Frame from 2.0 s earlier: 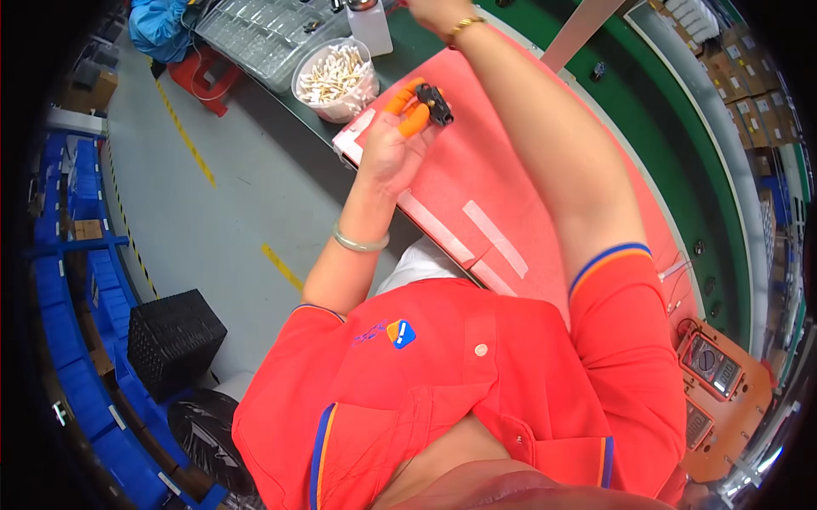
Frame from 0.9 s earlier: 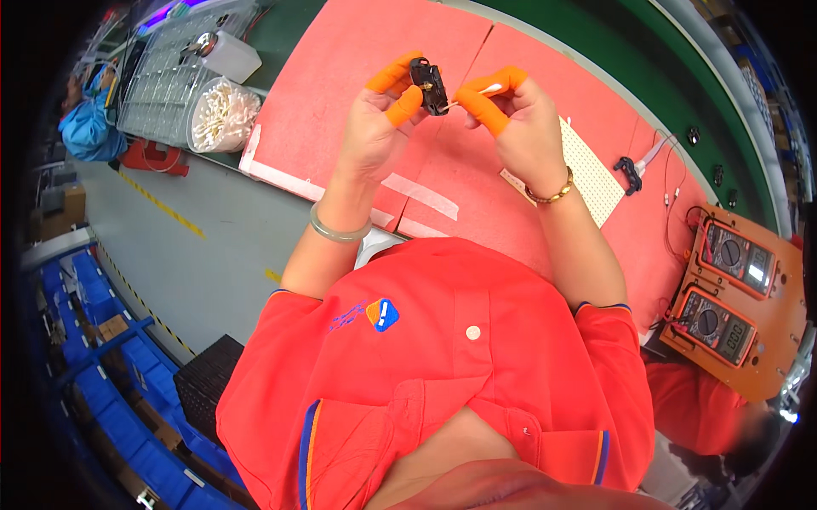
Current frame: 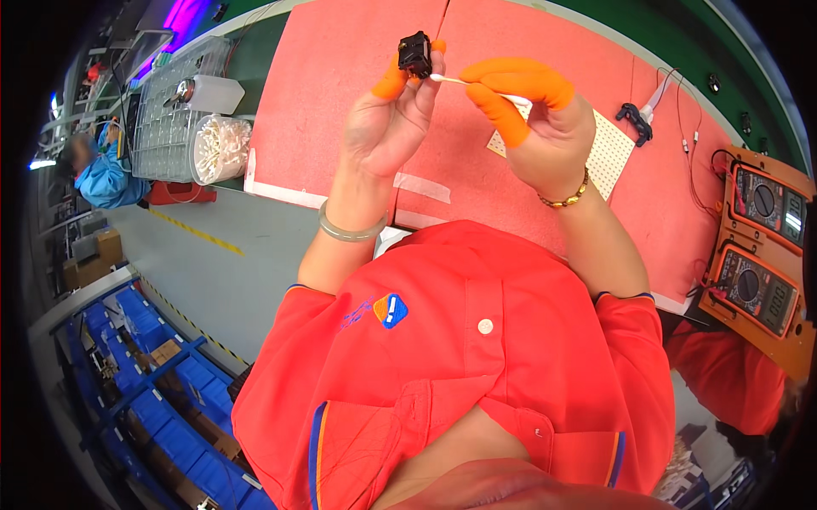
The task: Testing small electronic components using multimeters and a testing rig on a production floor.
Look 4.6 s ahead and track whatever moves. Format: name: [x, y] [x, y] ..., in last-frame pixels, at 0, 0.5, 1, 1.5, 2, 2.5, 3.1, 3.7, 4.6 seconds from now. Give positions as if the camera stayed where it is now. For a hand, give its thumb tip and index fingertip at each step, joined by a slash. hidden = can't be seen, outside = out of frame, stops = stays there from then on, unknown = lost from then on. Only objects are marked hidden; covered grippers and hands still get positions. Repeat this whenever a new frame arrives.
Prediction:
cotton swab: [480, 88] [494, 67] [487, 74] [524, 109] [563, 136] stops
black test fixture with white tube and wires: [634, 122] [634, 122] [634, 122] [634, 122] [619, 132] [660, 23] [622, 6] [628, 4] hidden
small black electronic component: [415, 55] [436, 52] [440, 54] [443, 39] [644, 18] [650, 8] outside [633, 2] [586, 152]
left hand: [386, 64]/[422, 48] [409, 57]/[441, 48] [417, 63]/[447, 51] [423, 43]/[447, 28] [638, 14]/outside [643, 12]/outside [628, 7]/outside [627, 9]/outside [590, 150]/[596, 128]
right hand: [481, 93]/[494, 83] [503, 73]/[509, 61] [494, 82]/[501, 66] [527, 120]/[532, 101] [637, 111]/[648, 115] [678, 26]/[687, 30] [632, 23]/[641, 15] [646, 21]/[643, 15] [584, 211]/[590, 202]

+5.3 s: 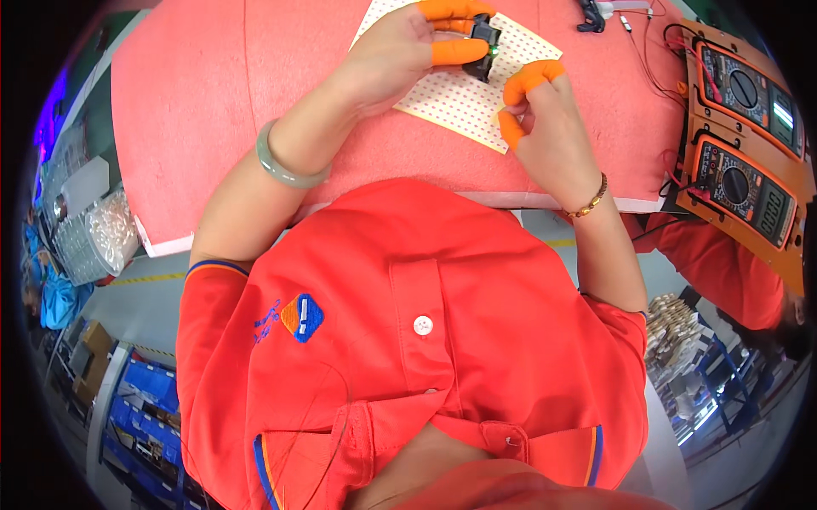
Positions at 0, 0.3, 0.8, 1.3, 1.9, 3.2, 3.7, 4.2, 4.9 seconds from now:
black test fixture with white tube and wires: [591, 15] [591, 15] [591, 15] [591, 15] [601, 13] outside outside outside hidden
small black electronic component: [483, 48] [475, 36] [481, 48] [480, 29] [63, 271] hidden hidden hidden hidden
left hand: [482, 46]/[493, 14] [465, 27]/[482, 5] [477, 42]/[498, 19] [484, 48]/[495, 43] [64, 261]/[57, 275] unknown
right hand: [515, 109]/[518, 93] [525, 73]/[546, 61] [504, 60]/[510, 52] [490, 58]/[460, 47] [601, 29]/[609, 10] unknown

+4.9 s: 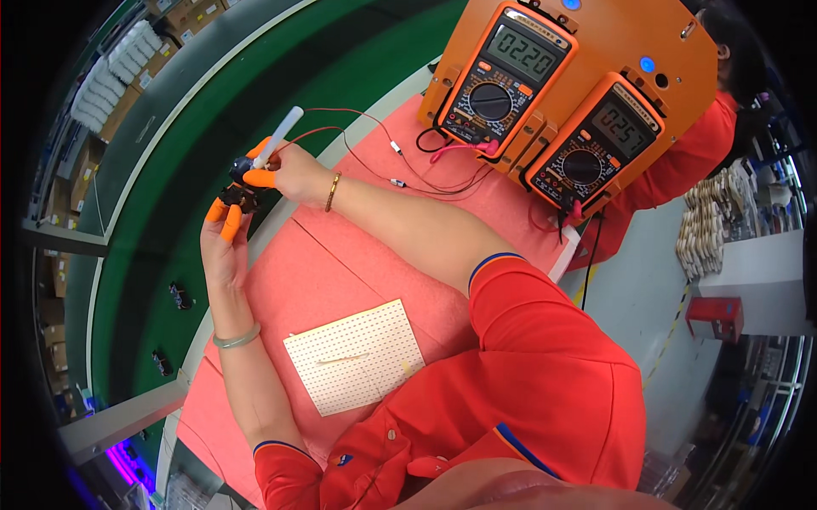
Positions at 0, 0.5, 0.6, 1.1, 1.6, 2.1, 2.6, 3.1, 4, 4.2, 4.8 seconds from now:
black test fixture with white tube and wires: [244, 168] [238, 182] [246, 181] [247, 178] [275, 132] [277, 127] [245, 165] [240, 178] [263, 143] [265, 143] [269, 139]
small black electronic component: [239, 175] [231, 191] [239, 189] [236, 190] [232, 190] [256, 180] hidden hidden hidden hidden hidden
small black electronic component: [239, 198] [239, 207] [250, 210] [230, 200] [260, 146] [266, 140] [238, 174] [234, 184] [205, 212] [204, 211] [316, 109]
small black electronic component: [180, 296] [180, 296] [180, 296] [180, 296] [180, 296] [180, 296] [200, 231] [224, 209] [249, 157] [253, 155] [259, 151]
left hand: [235, 208]/[234, 192] [232, 211]/[235, 194] [244, 207]/[245, 189] [237, 196]/[237, 185] [227, 203]/[214, 183] [258, 182]/[242, 170] [199, 231]/[197, 219] [218, 217]/[217, 197] [203, 218]/[194, 200] [197, 220]/[193, 196] [225, 198]/[199, 185]
right hand: [250, 178]/[247, 162] [240, 186]/[240, 171] [253, 183]/[252, 168] [253, 178]/[249, 165] [278, 129]/[273, 121] [281, 125]/[275, 119] [253, 171]/[253, 157] [244, 185]/[243, 173] [262, 148]/[259, 130] [268, 142]/[263, 128] [273, 137]/[265, 126]

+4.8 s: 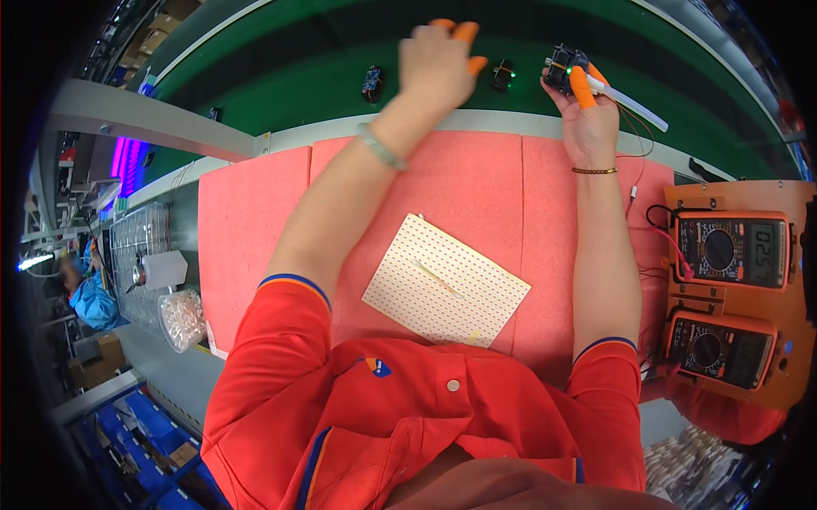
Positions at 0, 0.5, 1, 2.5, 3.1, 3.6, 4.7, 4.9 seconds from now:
black test fixture with white tube and wires: [571, 69] [529, 63] [513, 62] [545, 72] [565, 76] [566, 84] [541, 77] [539, 73]
small black electronic component: [558, 68] [557, 69] [548, 74] [480, 61] [478, 47] [664, 116] stops
small black electronic component: [373, 83] [490, 59] [504, 78] [530, 72] [553, 77] [551, 87] [543, 79] [540, 73]
small black electronic component: [214, 115] [214, 115] [214, 115] [214, 115] [214, 115] [214, 115] [430, 58] [453, 43]
left hand: [478, 59]/[468, 26] [452, 52]/[459, 42] [462, 73]/[470, 59] [466, 63]/[471, 47] [456, 51]/[473, 33] [423, 45]/[407, 26] [406, 62]/[424, 33] [427, 54]/[426, 19]
right hand: [576, 72]/[572, 56] [527, 77]/[536, 62] [510, 78]/[519, 65] [546, 72]/[548, 60] [576, 71]/[567, 63] [576, 80]/[568, 71] [546, 69]/[542, 69] [552, 64]/[543, 63]

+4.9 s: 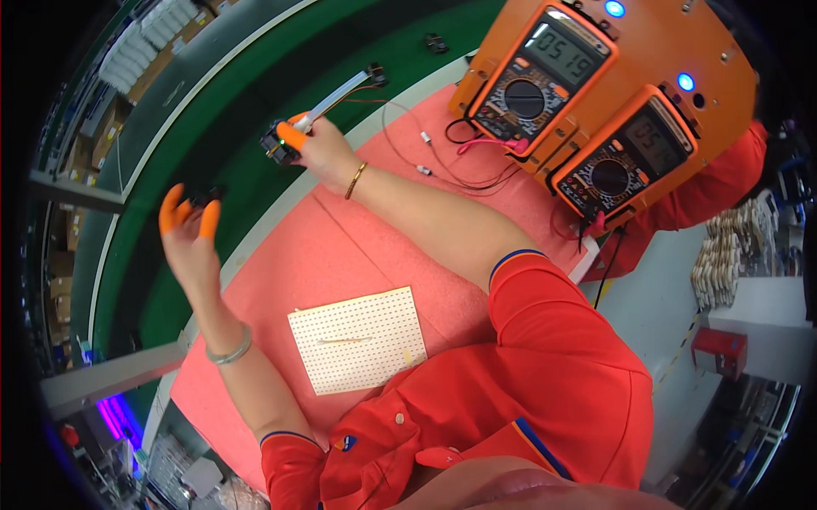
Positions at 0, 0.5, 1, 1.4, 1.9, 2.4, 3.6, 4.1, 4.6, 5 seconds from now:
black test fixture with white tube and wires: [283, 140] [272, 152] [265, 169] [283, 155] [291, 144] [299, 125] [259, 157] [252, 152] [256, 138] [258, 135]
small black electronic component: [274, 147] [260, 157] [245, 168] [234, 178] [204, 182] [389, 58] stops
small black electronic component: [202, 198] [233, 206] [229, 204] [243, 192] [258, 172] [268, 155] [253, 161] [247, 156] [251, 142] [253, 139]
small black electronic component: hidden [128, 340] [128, 340] [128, 340] [128, 340] [128, 340] [251, 180] stops
left hand: [209, 207]/[190, 184] [250, 192]/[246, 176] [256, 192]/[247, 178] [226, 199]/[214, 176] [193, 197]/[193, 172] [196, 198]/[183, 194] [250, 192]/[248, 173] [242, 196]/[245, 172] [238, 194]/[239, 172] [238, 191]/[237, 171]
right hand: [283, 127]/[282, 130] [272, 149]/[269, 146] [266, 161]/[265, 157] [282, 140]/[278, 134] [294, 129]/[287, 129] [305, 121]/[298, 113] [267, 168]/[268, 149] [260, 171]/[262, 150] [261, 159]/[266, 134] [265, 153]/[270, 131]

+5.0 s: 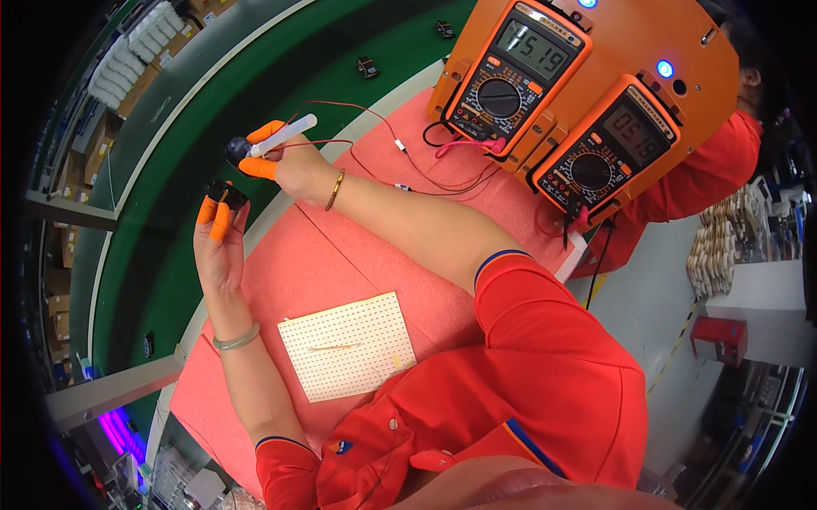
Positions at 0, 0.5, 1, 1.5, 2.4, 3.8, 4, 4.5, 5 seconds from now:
black test fixture with white tube and wires: [239, 150] [248, 154] [245, 167] [268, 134] [260, 145] [250, 160] [245, 182] [272, 146] [273, 139]
small black electronic component: [232, 156] [218, 170] [204, 185] [191, 200] [298, 107] stops
small black electronic component: [227, 194] [214, 198] [198, 213] [182, 217] [196, 203] hidden hidden [181, 223] [209, 211]
small black electronic component: [148, 344] [148, 344] [148, 344] [148, 344] hidden [235, 192] [233, 194] [252, 164] [253, 156]
left hand: [222, 206]/[221, 186] [225, 201]/[224, 179] [238, 197]/[228, 179] [192, 213]/[188, 183] [158, 323]/[156, 320] [222, 204]/[222, 190] [230, 198]/[229, 186] [209, 204]/[198, 189] [218, 195]/[203, 189]
right hand: [246, 168]/[250, 146] [252, 151]/[247, 147] [255, 181]/[252, 167] [269, 138]/[268, 125] [265, 147]/[259, 136] [251, 157]/[248, 151] [247, 181]/[247, 171] [270, 137]/[264, 127] [277, 131]/[267, 120]

